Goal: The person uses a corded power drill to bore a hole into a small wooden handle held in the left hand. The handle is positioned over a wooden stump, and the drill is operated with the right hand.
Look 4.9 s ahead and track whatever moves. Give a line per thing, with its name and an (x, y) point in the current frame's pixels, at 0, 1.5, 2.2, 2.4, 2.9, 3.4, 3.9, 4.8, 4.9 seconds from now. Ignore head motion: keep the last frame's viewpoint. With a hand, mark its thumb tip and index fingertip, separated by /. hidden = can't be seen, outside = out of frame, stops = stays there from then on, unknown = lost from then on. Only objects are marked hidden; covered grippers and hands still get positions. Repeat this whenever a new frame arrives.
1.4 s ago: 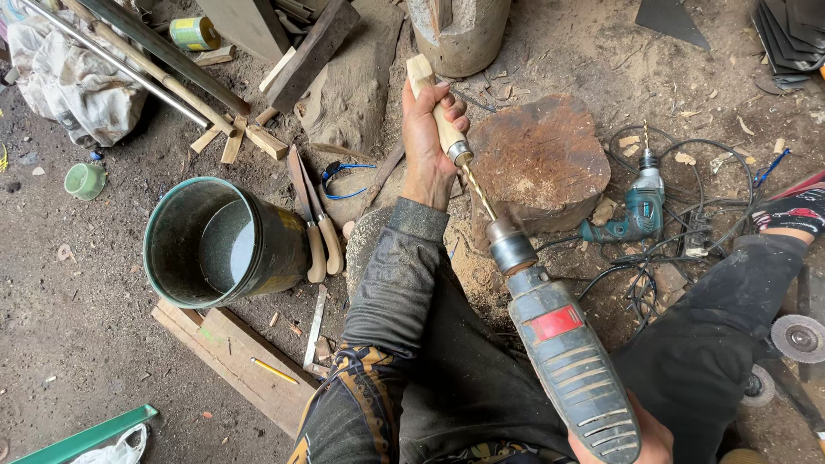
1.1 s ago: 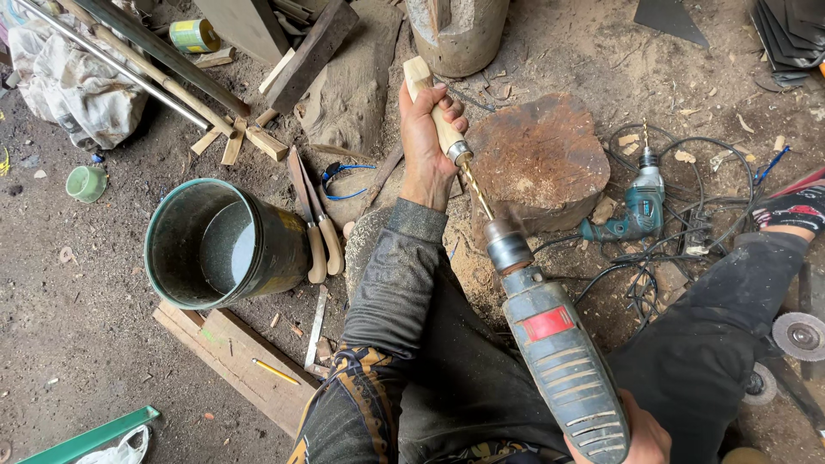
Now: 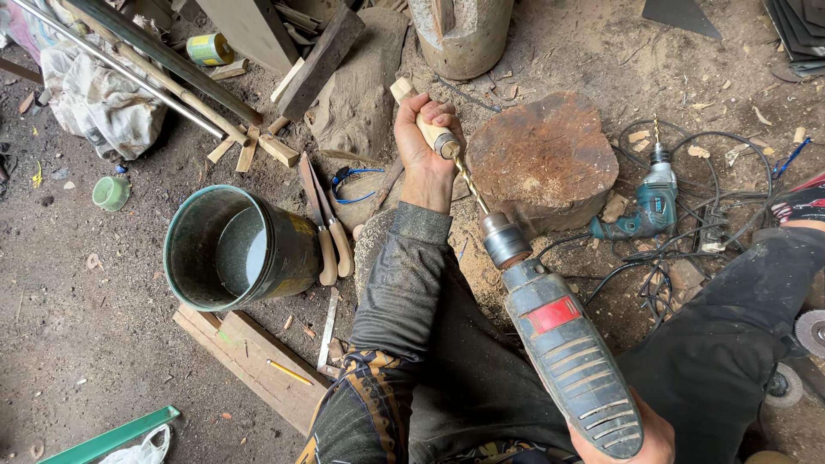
large gray corded drill with red label: (563, 339) (554, 350) (556, 355) (553, 353) (552, 348) (553, 341) (560, 329) (565, 338) (566, 339)
left hand: (424, 95)/(420, 109) (427, 92)/(424, 103) (443, 91)/(440, 102) (442, 92)/(440, 98) (441, 92)/(438, 106) (446, 96)/(444, 102) (436, 93)/(434, 102) (428, 88)/(424, 97) (432, 88)/(427, 97)
right hand: (576, 406)/(592, 379) (572, 413)/(596, 384) (575, 414)/(598, 386) (569, 417)/(592, 388) (563, 422)/(583, 388) (563, 415)/(583, 380) (563, 409)/(576, 375) unknown

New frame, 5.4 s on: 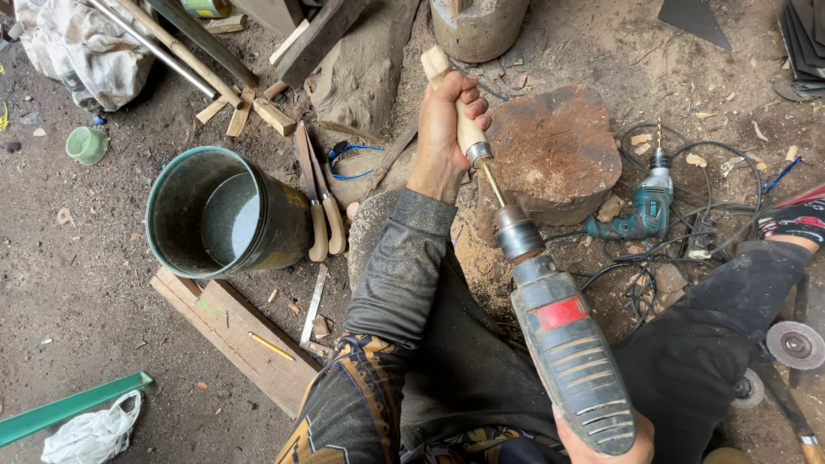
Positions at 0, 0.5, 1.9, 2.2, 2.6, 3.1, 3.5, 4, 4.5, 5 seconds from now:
light wooden handle with metal ferrule: (458, 107) (458, 102) (465, 114) (468, 115) (467, 116) (469, 117) (471, 120) (472, 121) (463, 115) (442, 111)
large gray corded drill with red label: (569, 338) (561, 335) (551, 329) (554, 328) (554, 330) (553, 332) (552, 335) (549, 325) (557, 319) (565, 346)
left hand: (468, 79)/(458, 75) (468, 75)/(461, 72) (479, 90)/(470, 90) (480, 91)/(471, 89) (480, 92)/(470, 91) (481, 93)/(473, 90) (484, 94)/(476, 93) (484, 98)/(476, 97) (475, 93)/(466, 94) (444, 72)/(444, 78)

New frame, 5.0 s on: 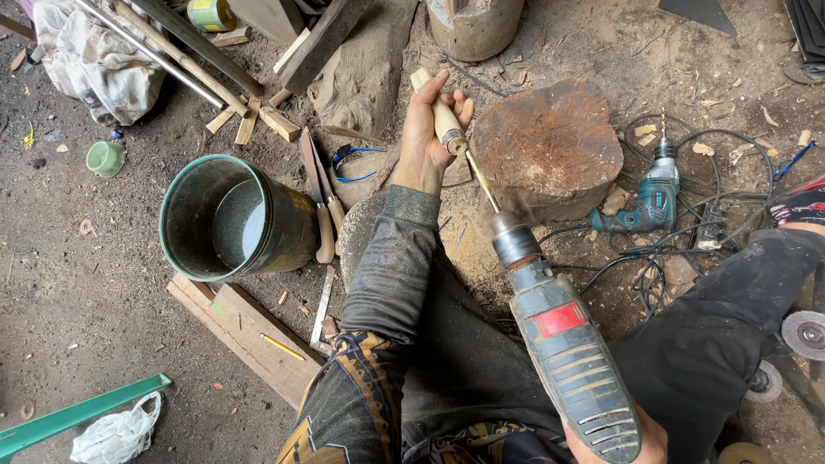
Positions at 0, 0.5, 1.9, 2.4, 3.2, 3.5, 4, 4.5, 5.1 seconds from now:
light wooden handle with metal ferrule: (440, 113) (445, 114) (462, 126) (465, 131) (443, 99) (425, 96) (432, 96) (490, 70) (488, 40)
large gray corded drill with red label: (567, 344) (561, 340) (557, 327) (550, 325) (614, 359) (612, 345) (586, 342) (586, 300) (622, 290)
left hand: (440, 75)/(441, 80) (454, 75)/(443, 71) (474, 97)/(456, 86) (479, 103)/(461, 89) (423, 69)/(428, 51) (402, 67)/(413, 48) (402, 58)/(430, 52) (460, 33)/(493, 45) (437, 19)/outside
right hand: (573, 412)/(591, 376) (566, 410)/(583, 372) (552, 405)/(561, 377) (551, 399)/(565, 368) (577, 407)/(588, 384) (580, 407)/(590, 383) (568, 404)/(577, 379) (572, 379)/(577, 358) (593, 363)/(595, 352)

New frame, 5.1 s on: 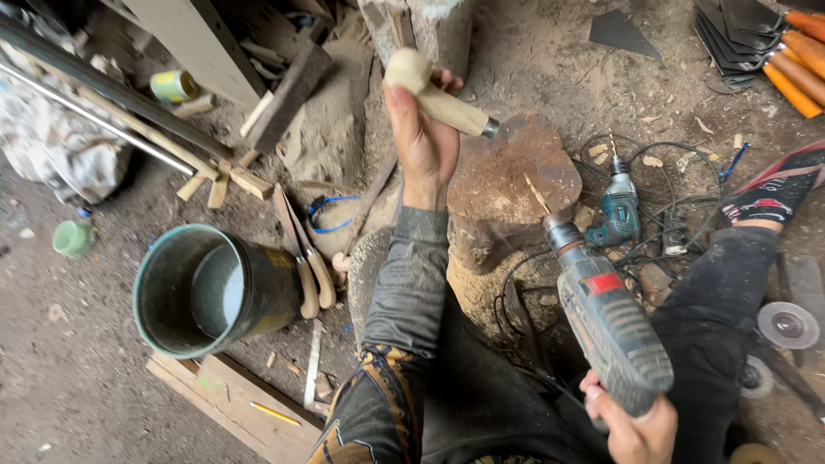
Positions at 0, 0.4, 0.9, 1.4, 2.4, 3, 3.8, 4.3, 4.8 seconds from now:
light wooden handle with metal ferrule: (441, 103) (418, 113) (409, 127) (416, 132) (415, 129) (418, 135) (416, 132) (419, 142) (419, 135)
large gray corded drill with red label: (608, 312) (589, 289) (591, 338) (573, 335) (570, 340) (562, 344) (560, 340) (552, 336) (581, 340)
left hand: (392, 92)/(414, 68) (360, 112)/(397, 88) (371, 105)/(406, 89) (378, 108)/(411, 101) (373, 103)/(412, 98) (379, 113)/(412, 108) (375, 107)/(413, 104) (381, 117)/(415, 115) (389, 113)/(411, 112)
right hand: (595, 391)/(595, 378) (581, 353)/(581, 345) (588, 400)/(591, 374) (579, 412)/(583, 389) (581, 418)/(593, 391) (578, 417)/(588, 387) (575, 412)/(583, 385) (570, 409)/(577, 383) (583, 413)/(590, 388)

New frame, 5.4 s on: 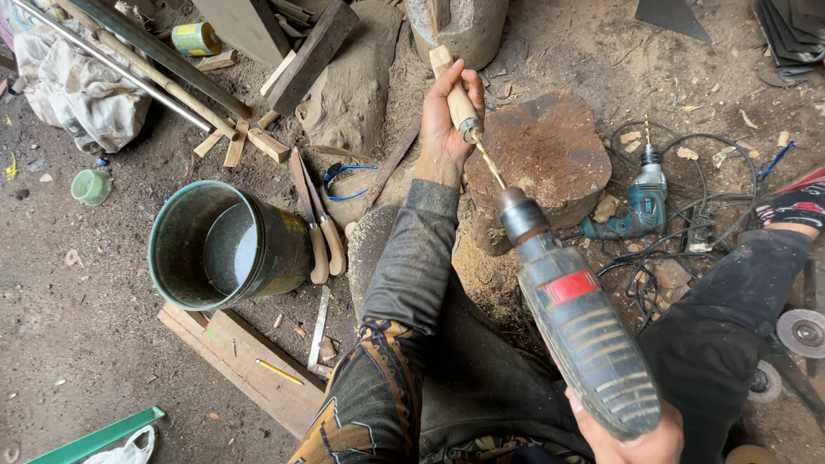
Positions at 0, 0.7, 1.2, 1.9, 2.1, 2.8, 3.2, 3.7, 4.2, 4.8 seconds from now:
light wooden handle with metal ferrule: (456, 94) (471, 67) (489, 37) (514, 42) (512, 41) (511, 45) (511, 53) (521, 63) (532, 73) (521, 64)
large gray corded drill with red label: (580, 312) (557, 264) (545, 176) (553, 178) (552, 178) (551, 178) (553, 185) (554, 191) (558, 199) (566, 204)
left hand: (455, 63)/(457, 67) (478, 35)/(476, 35) (497, 15)/(490, 14) (523, 20)/(519, 19) (522, 24)/(518, 23) (521, 28)/(517, 27) (522, 35)/(517, 37) unknown
right hand: (578, 398)/(587, 374) (547, 347)/(562, 326) (535, 270)/(546, 251) (546, 258)/(568, 234) (547, 259)/(568, 237) (542, 259)/(564, 242) (541, 266)/(563, 241) (538, 269)/(563, 247) (539, 274)/(561, 253) (540, 282)/(548, 277)

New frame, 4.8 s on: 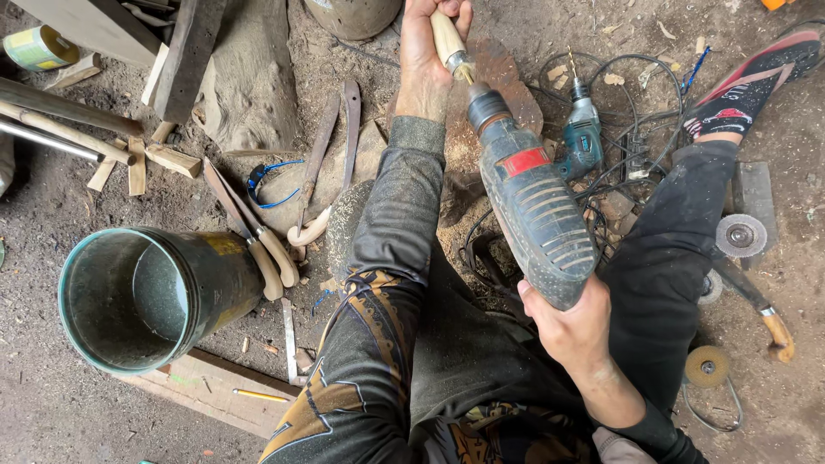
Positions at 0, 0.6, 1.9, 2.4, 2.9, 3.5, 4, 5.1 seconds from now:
light wooden handle with metal ferrule: (445, 32) (433, 34) (426, 27) (429, 26) (426, 29) (419, 30) (418, 31) (393, 57)
large gray corded drill with red label: (532, 191) (523, 194) (536, 201) (537, 193) (549, 194) (553, 202) (555, 209) (544, 242)
left hand: outside outside outside outside outside outside outside (377, 6)/(383, 8)
right hand: (525, 283)/(532, 274) (522, 285)/(535, 268) (533, 302)/(531, 295) (531, 293)/(527, 288) (538, 290)/(533, 284) (541, 296)/(537, 282) (545, 301)/(539, 288) (553, 332)/(549, 318)

